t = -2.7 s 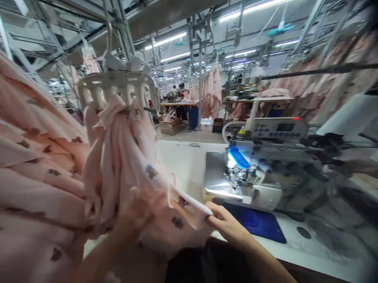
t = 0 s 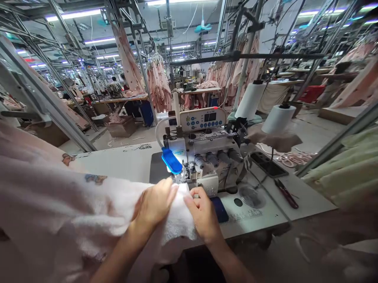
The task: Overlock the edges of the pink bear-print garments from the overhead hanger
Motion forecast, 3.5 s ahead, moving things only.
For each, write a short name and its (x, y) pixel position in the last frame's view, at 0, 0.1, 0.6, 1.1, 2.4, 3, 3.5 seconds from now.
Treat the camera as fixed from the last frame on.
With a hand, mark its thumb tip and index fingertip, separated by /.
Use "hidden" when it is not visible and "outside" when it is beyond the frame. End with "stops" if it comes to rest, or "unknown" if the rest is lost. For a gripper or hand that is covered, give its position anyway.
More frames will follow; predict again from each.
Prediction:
pink bear-print garment on clip hanger: (83, 208) (82, 211) (83, 212) (85, 218) (72, 223) (80, 215) (98, 210)
left hand: (173, 187)/(169, 197) (172, 188)/(168, 195) (171, 184)/(168, 190) (176, 240)/(186, 232) (185, 238)/(180, 208) (175, 231)/(184, 209) (163, 208)/(177, 191)
right hand: (186, 197)/(190, 201) (185, 200)/(191, 200) (184, 197)/(182, 189) (187, 223)/(189, 209) (197, 243)/(191, 245) (196, 222)/(188, 226) (191, 201)/(184, 198)

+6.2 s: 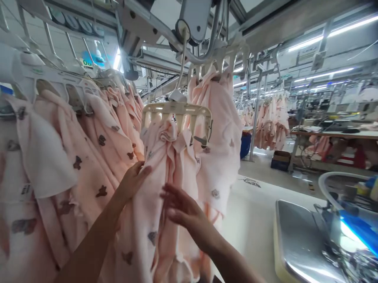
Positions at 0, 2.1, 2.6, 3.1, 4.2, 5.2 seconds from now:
pink bear-print garment on clip hanger: (159, 197) (165, 228) (112, 212) (194, 214) (200, 201) (235, 202)
right hand: (168, 212)/(165, 188) (163, 212)/(133, 212) (168, 271)/outside outside outside outside

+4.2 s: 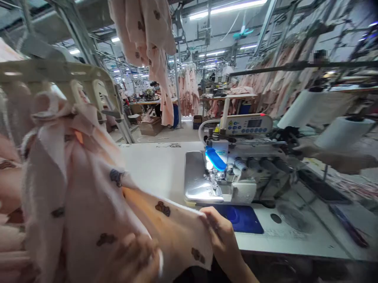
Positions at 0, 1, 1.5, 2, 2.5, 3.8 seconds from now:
pink bear-print garment on clip hanger: (94, 200) (127, 183) (140, 182) (145, 188) (157, 186) (148, 191)
left hand: (148, 249)/(157, 253) (207, 213)/(210, 192) (210, 182)/(205, 188) (207, 184)/(204, 188) (222, 216)/(226, 203) (226, 238)/(229, 226)
right hand: (201, 215)/(197, 221) (217, 207)/(212, 215) (221, 193)/(223, 194) (222, 197)/(216, 194) (225, 214)/(226, 200) (235, 235)/(231, 233)

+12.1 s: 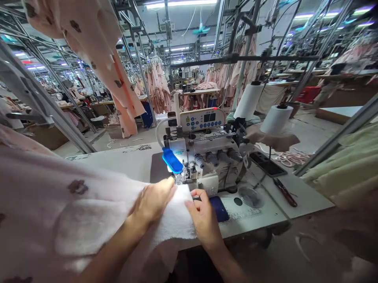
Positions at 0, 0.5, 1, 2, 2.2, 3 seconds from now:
pink bear-print garment on clip hanger: (74, 216) (88, 211) (84, 213) (89, 224) (86, 223) (80, 220)
left hand: (173, 186)/(169, 195) (170, 190)/(167, 197) (169, 183)/(170, 187) (181, 238)/(187, 234) (183, 244)/(189, 238) (178, 233)/(185, 214)
right hand: (188, 201)/(190, 201) (185, 203)/(180, 200) (187, 193)/(188, 191) (186, 240)/(196, 256) (191, 243)/(189, 258) (199, 232)/(193, 233)

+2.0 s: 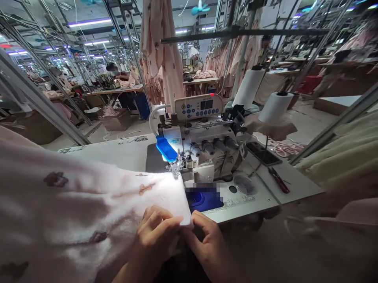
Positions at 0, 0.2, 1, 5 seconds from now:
pink bear-print garment on clip hanger: (80, 212) (78, 211) (73, 210) outside
left hand: (176, 224)/(182, 219) (177, 229)/(183, 223) (173, 219)/(179, 201) unknown
right hand: (180, 225)/(190, 239) (184, 228)/(183, 241) (193, 217)/(187, 218) unknown

